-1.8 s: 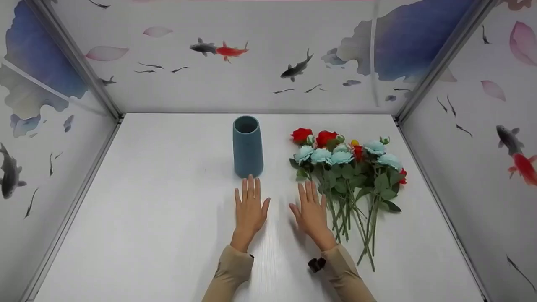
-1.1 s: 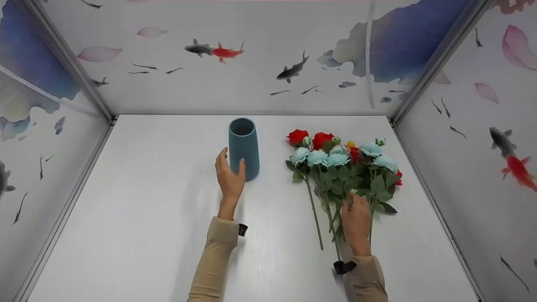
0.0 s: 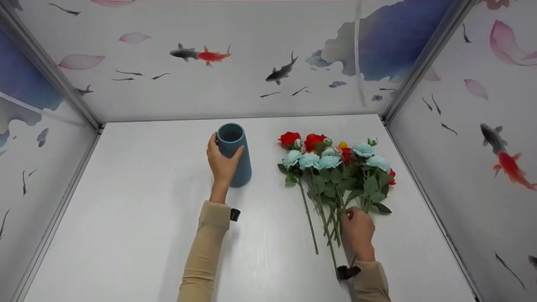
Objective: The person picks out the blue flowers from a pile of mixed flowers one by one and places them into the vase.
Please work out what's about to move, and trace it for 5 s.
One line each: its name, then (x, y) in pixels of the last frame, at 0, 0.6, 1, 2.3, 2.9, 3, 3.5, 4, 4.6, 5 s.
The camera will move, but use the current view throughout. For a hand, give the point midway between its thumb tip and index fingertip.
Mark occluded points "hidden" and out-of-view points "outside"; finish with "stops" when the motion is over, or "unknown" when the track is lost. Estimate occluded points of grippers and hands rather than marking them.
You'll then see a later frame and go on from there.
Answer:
teal ceramic vase: (234, 156) (235, 157) (234, 157) (236, 164) (236, 170) (236, 171) (237, 175) (238, 181) (239, 184) (240, 189)
light blue flower stem: (336, 181) (335, 181) (336, 181) (345, 171) (337, 165) (334, 164) (319, 161) (309, 160) (299, 153) (293, 151)
left hand: (235, 141) (235, 141) (235, 142) (237, 148) (237, 154) (237, 155) (238, 159) (240, 166) (241, 169) (242, 174)
right hand: (348, 214) (348, 214) (349, 214) (353, 204) (340, 200) (337, 199) (322, 198) (312, 197) (302, 194) (298, 195)

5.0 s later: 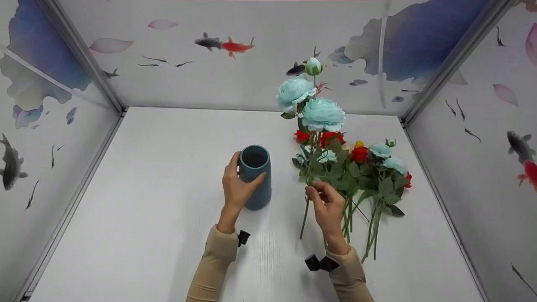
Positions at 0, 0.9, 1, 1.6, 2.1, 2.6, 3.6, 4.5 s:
light blue flower stem: (312, 143) (300, 138) (299, 137) (292, 130) (286, 127) (281, 126) (278, 107) (268, 65)
left hand: (258, 164) (260, 171) (260, 171) (275, 187) (283, 192) (283, 195) (279, 179) (271, 138)
right hand: (313, 187) (300, 184) (299, 182) (291, 176) (285, 176) (282, 176) (299, 179) (326, 195)

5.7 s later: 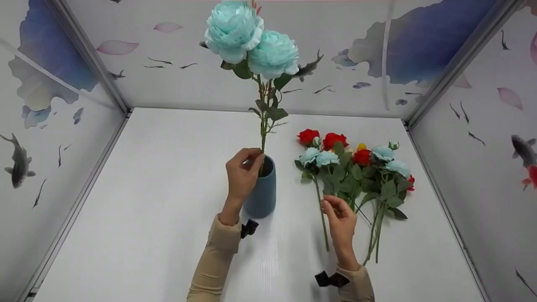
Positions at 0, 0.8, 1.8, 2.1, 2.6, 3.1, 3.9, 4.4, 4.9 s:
light blue flower stem: (264, 95) (263, 109) (261, 114) (263, 117) (259, 124) (257, 128) (263, 132) (257, 138) (255, 143)
left hand: (268, 155) (267, 164) (266, 165) (268, 166) (268, 168) (269, 170) (272, 173) (271, 174) (270, 177)
right hand: (328, 201) (326, 200) (328, 204) (329, 207) (330, 208) (342, 207) (341, 211) stops

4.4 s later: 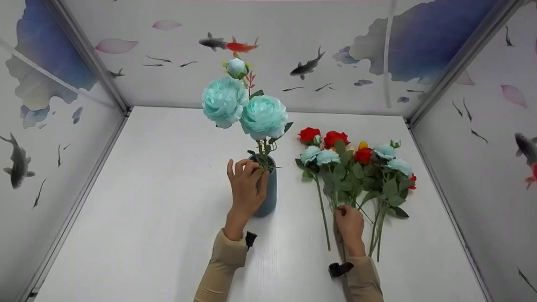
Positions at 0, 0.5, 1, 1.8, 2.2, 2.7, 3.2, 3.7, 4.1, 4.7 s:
light blue flower stem: (258, 137) (255, 142) (256, 143) (251, 146) (244, 149) (236, 144) stops
light blue flower stem: (328, 179) (328, 179) (328, 179) (329, 179) (332, 176) (339, 169) (345, 157) (340, 149) (334, 145) (319, 143)
left hand: (272, 173) (271, 176) (271, 171) (269, 172) (267, 175) (268, 181) (281, 188) (288, 194) (296, 196) (310, 201)
right hand: (340, 209) (339, 209) (339, 209) (337, 210) (339, 206) (343, 201) (345, 192) (339, 184) (333, 181) (318, 182)

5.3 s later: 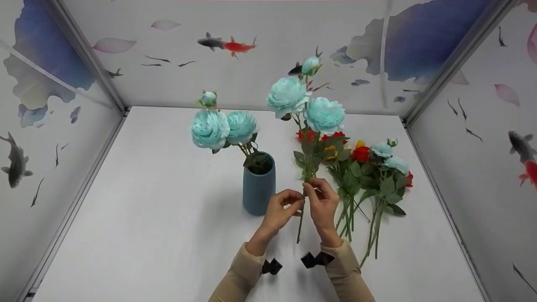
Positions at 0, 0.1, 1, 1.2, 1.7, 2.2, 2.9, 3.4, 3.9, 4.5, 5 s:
light blue flower stem: (308, 148) (307, 148) (302, 117) (295, 92) (283, 58) (281, 77) (276, 100) (269, 108) (265, 113) (263, 122) (256, 125)
left hand: (307, 200) (307, 201) (291, 176) (286, 160) (277, 130) (274, 138) (267, 152) (265, 157) (264, 159) stops
right hand: (309, 184) (309, 184) (323, 186) (322, 186) (324, 188) (325, 189) (324, 190) (334, 195) (347, 201) (378, 212) (383, 219)

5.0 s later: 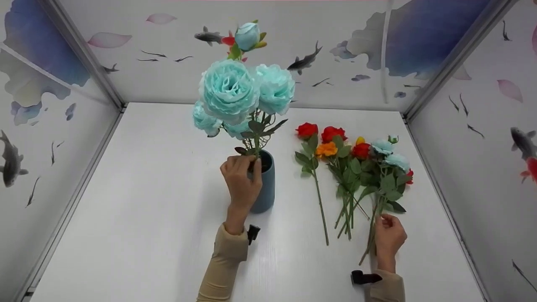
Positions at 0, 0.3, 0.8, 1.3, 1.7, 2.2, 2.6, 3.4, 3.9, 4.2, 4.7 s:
light blue flower stem: (255, 122) (246, 129) (232, 139) (235, 147) (236, 146) (231, 157) (232, 163) stops
light blue flower stem: (386, 181) (386, 181) (386, 181) (385, 179) (384, 179) (385, 178) (389, 176) (391, 172) (389, 170) (382, 164) (375, 156)
left hand: (263, 159) (264, 162) (263, 166) (264, 163) (263, 161) (261, 162) (260, 161) (260, 166) (266, 188) (289, 194) (301, 196)
right hand: (383, 216) (383, 213) (383, 208) (382, 206) (375, 207) (377, 207) (380, 205) (382, 205) (381, 202) (378, 198) (367, 193)

